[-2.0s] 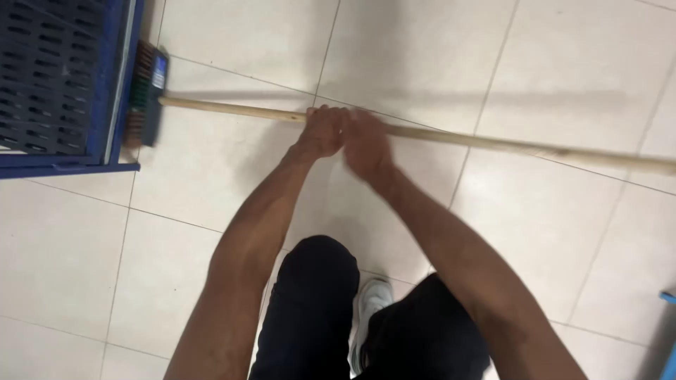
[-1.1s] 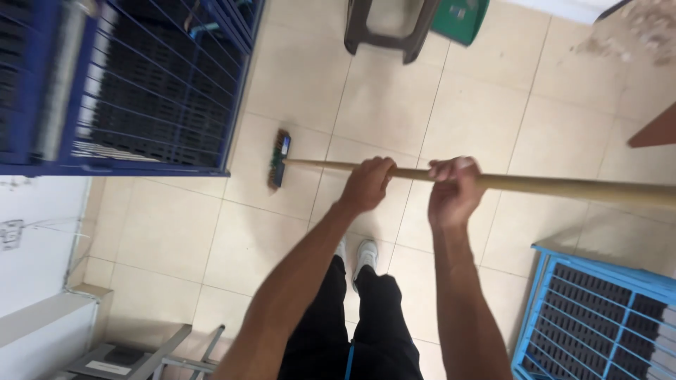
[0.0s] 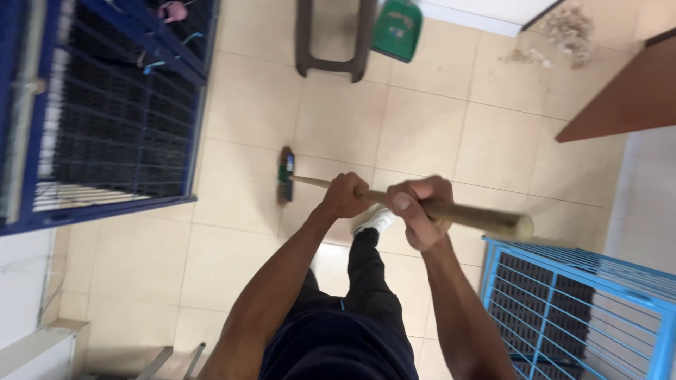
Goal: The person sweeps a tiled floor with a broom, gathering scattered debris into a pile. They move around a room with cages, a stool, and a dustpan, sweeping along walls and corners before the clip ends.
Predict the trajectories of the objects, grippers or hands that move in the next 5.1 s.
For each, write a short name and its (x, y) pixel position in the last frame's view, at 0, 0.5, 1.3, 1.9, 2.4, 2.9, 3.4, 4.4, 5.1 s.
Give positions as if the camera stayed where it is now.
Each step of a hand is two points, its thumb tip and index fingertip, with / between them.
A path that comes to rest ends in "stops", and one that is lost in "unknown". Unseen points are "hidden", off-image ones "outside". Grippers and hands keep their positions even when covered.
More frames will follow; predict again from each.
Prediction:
wooden-handled broom: (349, 191) (460, 146) (556, 78) outside outside outside outside outside outside
pile of fur and debris: (568, 32) (568, 32) (568, 32) (568, 32) (568, 32) (568, 32) outside outside outside
left hand: (367, 199)/(361, 204) (467, 135)/(455, 136) (523, 95)/(512, 106) (646, 8)/(622, 15) (618, 3)/(599, 13) outside outside outside outside
right hand: (394, 195)/(410, 224) (446, 204)/(466, 188) (670, 27)/(664, 71) outside outside outside outside outside outside

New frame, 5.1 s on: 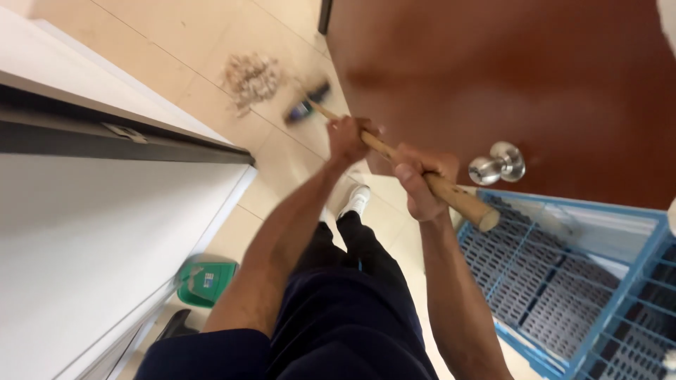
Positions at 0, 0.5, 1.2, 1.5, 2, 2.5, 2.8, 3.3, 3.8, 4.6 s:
wooden-handled broom: (364, 137) (366, 152) (378, 216) (430, 269) (503, 315) (500, 292) (482, 282) (457, 225) (438, 143) (433, 73)
brown wooden door: (496, 90) (496, 90) (496, 90) (496, 90) (486, 140) (442, 169) (324, 86) (251, 71) (162, 35) (162, 35)
left hand: (379, 131)/(374, 138) (384, 145)/(368, 155) (385, 191)/(369, 203) (428, 264)/(419, 252) (447, 202)/(468, 175) (408, 211)/(409, 199) (363, 206)/(358, 190) (282, 219)/(300, 183) (372, 162)/(361, 117) (416, 91)/(402, 85)
right hand: (393, 161)/(414, 191) (425, 180)/(433, 213) (412, 275)/(435, 297) (492, 304)/(480, 335) (543, 302)/(508, 325) (535, 278)/(506, 306) (507, 255)/(493, 294) (477, 214)/(470, 253) (452, 155)/(452, 190) (499, 48)/(500, 84)

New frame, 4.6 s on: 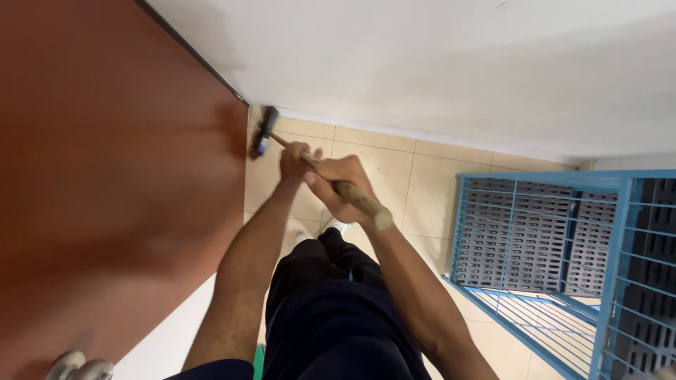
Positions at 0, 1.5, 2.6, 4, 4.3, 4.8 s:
wooden-handled broom: (306, 158) (429, 167) (523, 162) (531, 153) (506, 168) (502, 207)
left hand: (323, 149)/(307, 151) (417, 185)/(409, 189) (497, 183)/(485, 171) (501, 173)/(510, 163) (466, 192)/(464, 177) (461, 228)/(452, 210)
right hand: (305, 175)/(332, 197) (480, 147)/(462, 192) (576, 139)/(560, 181) (549, 150)/(537, 144) (562, 178)/(527, 161) (586, 231)/(523, 232)

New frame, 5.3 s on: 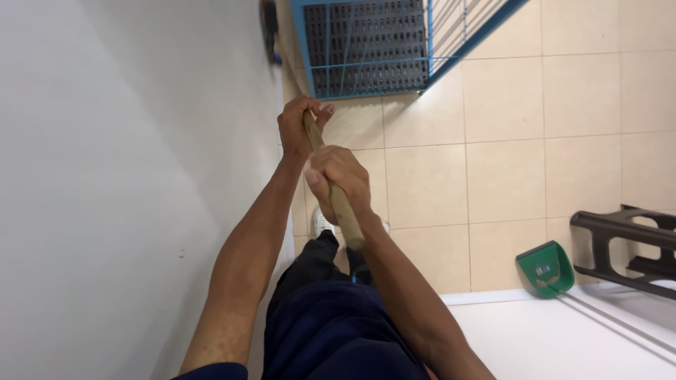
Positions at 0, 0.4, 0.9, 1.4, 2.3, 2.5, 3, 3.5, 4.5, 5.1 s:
wooden-handled broom: (308, 118) (303, 100) (321, 135) (381, 171) (407, 172) (378, 164) (419, 184) (488, 199) (525, 151) (591, 266)
left hand: (333, 107)/(317, 115) (309, 113)/(305, 115) (331, 134)/(316, 130) (398, 170)/(378, 181) (458, 174)/(438, 182) (419, 170)/(408, 171) (456, 199)/(444, 197) (537, 201)/(520, 200) (584, 163)/(580, 153) outside
right hand: (308, 170)/(314, 184) (280, 123)/(282, 126) (310, 154)/(297, 169) (404, 172)/(396, 213) (545, 187)/(545, 220) (517, 177)/(514, 207) (572, 197)/(588, 218) outside outside outside

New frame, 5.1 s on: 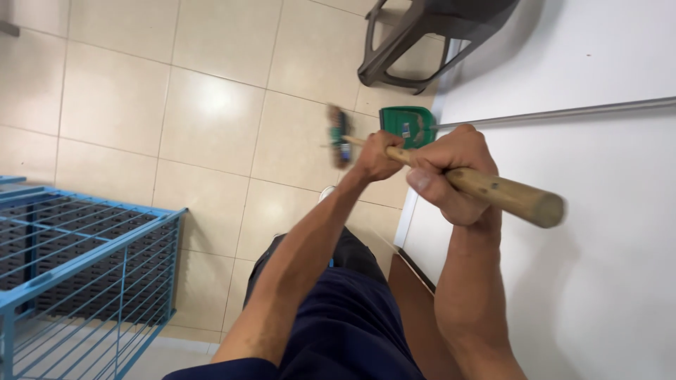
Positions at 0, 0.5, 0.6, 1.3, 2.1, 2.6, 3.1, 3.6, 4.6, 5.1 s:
wooden-handled broom: (391, 152) (397, 141) (397, 140) (439, 147) (471, 174) (438, 157) stops
left hand: (404, 155)/(392, 155) (415, 136)/(405, 146) (416, 135)/(405, 143) (452, 147)/(446, 153) (475, 186)/(475, 156) (375, 131)/(366, 117) (187, 120)/(180, 116) (93, 134)/(85, 129) (239, 93)/(238, 78) (361, 210)/(367, 199)
right hand: (407, 169)/(447, 194) (480, 133)/(500, 159) (476, 135)/(498, 162) (524, 111)/(500, 148) (542, 176)/(546, 187) (371, 121)/(372, 120) (179, 117)/(181, 113) (80, 134)/(82, 130) (251, 89)/(254, 88) (368, 212)/(371, 210)

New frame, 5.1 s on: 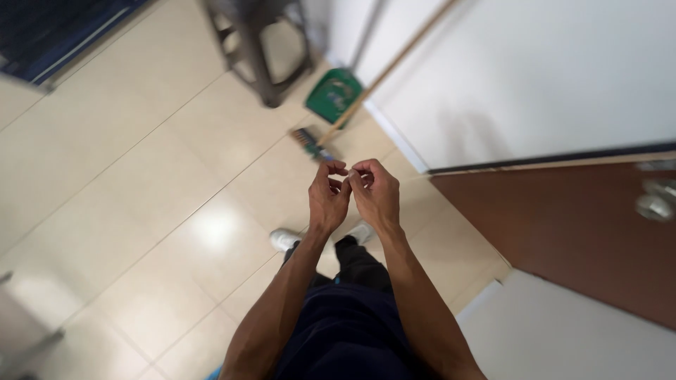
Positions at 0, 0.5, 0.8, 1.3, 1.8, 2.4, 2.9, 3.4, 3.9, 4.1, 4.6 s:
wooden-handled broom: (375, 84) (375, 84) (375, 84) (375, 84) (375, 84) (375, 84) (398, 60) (404, 133) (422, 149) (445, 159) (466, 186)
green long-handled dustpan: (335, 97) (335, 97) (335, 97) (335, 97) (335, 97) (335, 97) (335, 97) (335, 97) (404, 60) (428, 69) (443, 140)
brown wooden door: (570, 227) (570, 227) outside outside (602, 270) (575, 341) stops
left hand: (349, 178)/(344, 168) (476, 187)/(479, 176) (531, 188)/(539, 177) (535, 181)/(561, 172) (538, 178)/(547, 175) (459, 82)/(452, 45) (450, 44)/(447, 26) outside outside outside (453, 123)/(437, 137)
right hand: (352, 174)/(353, 171) (483, 175)/(500, 170) (537, 169)/(579, 162) (563, 170)/(596, 166) (523, 198)/(516, 209) (474, 138)/(490, 146) (454, 97)/(465, 83) (432, 95)/(422, 110) (458, 97)/(440, 115) (483, 110)/(467, 129) (494, 160)/(486, 171)

